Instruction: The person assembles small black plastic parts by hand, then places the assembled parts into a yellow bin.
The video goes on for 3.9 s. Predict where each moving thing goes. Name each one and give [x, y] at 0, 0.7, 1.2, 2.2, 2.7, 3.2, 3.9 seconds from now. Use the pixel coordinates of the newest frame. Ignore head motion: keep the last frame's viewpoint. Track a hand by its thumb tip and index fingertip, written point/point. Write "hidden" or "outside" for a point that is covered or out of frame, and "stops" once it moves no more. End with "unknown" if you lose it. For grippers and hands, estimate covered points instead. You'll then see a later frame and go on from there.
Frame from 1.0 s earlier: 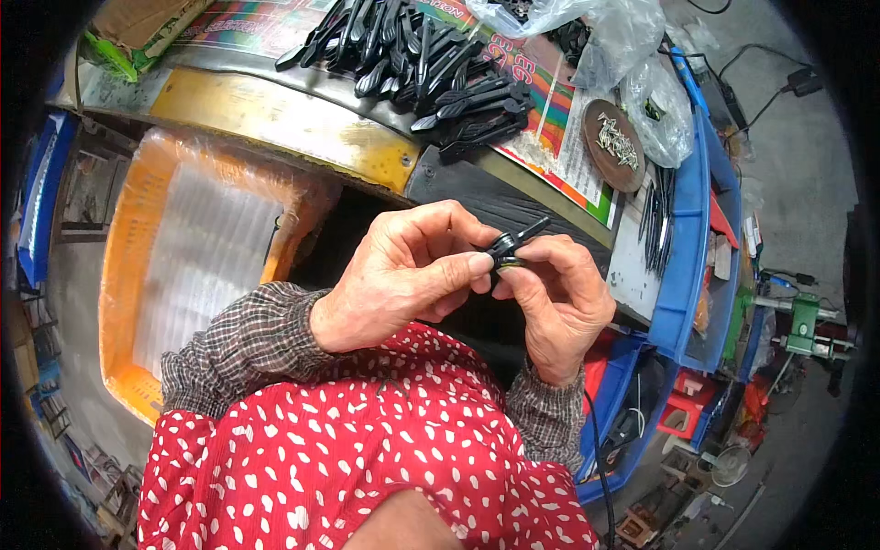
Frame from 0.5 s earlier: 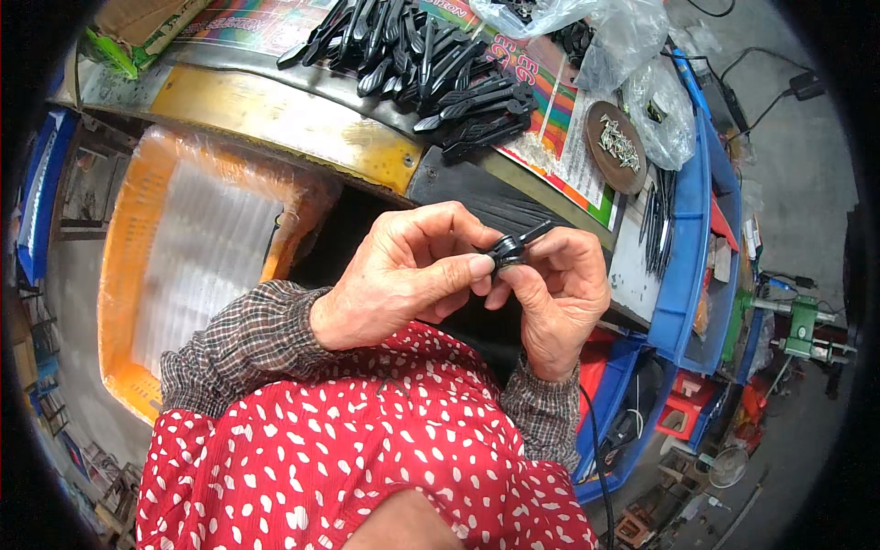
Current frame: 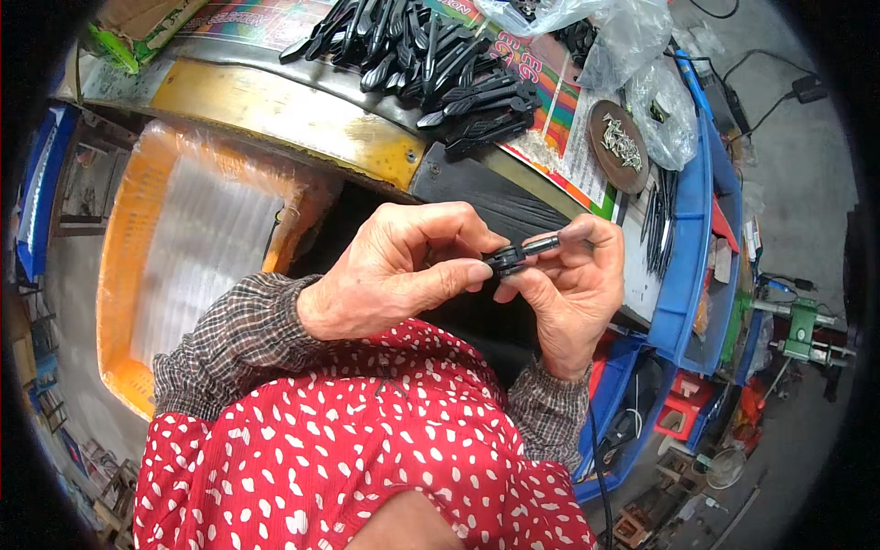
black plastic wheel-and-stem assembly: [517, 256] [518, 246] [518, 237] [508, 228] [509, 225] stops
left hand: [483, 273]/[497, 256] [487, 270]/[502, 248] [486, 264]/[497, 244] [482, 249]/[492, 234] stops
right hand: [514, 268]/[565, 229] [512, 260]/[540, 228] [510, 254]/[541, 227] [499, 253]/[531, 236] [495, 253]/[529, 232] [490, 237]/[522, 233] [489, 237]/[513, 240]

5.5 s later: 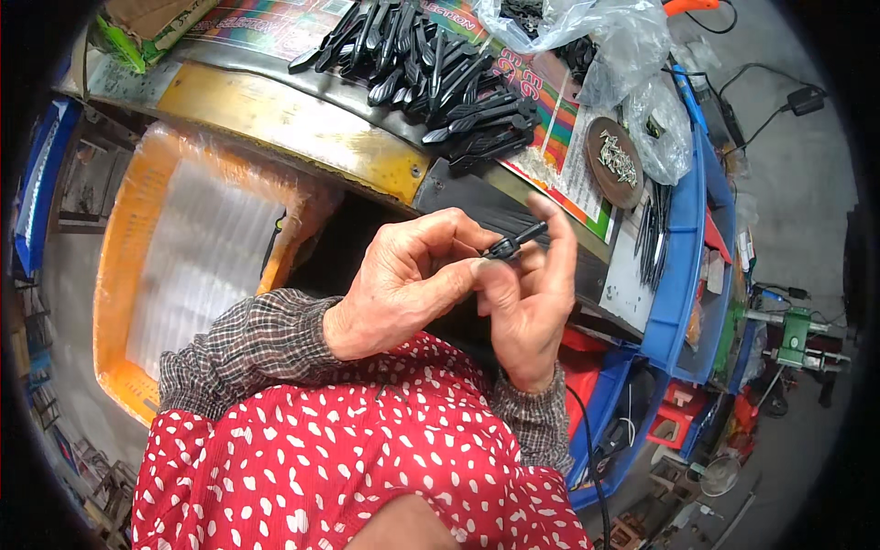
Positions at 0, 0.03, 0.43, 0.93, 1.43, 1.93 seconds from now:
right hand: [496, 254]/[545, 199] [491, 256]/[542, 199] [496, 246]/[549, 196] [488, 255]/[539, 204] [497, 257]/[548, 206] [513, 245]/[564, 202]

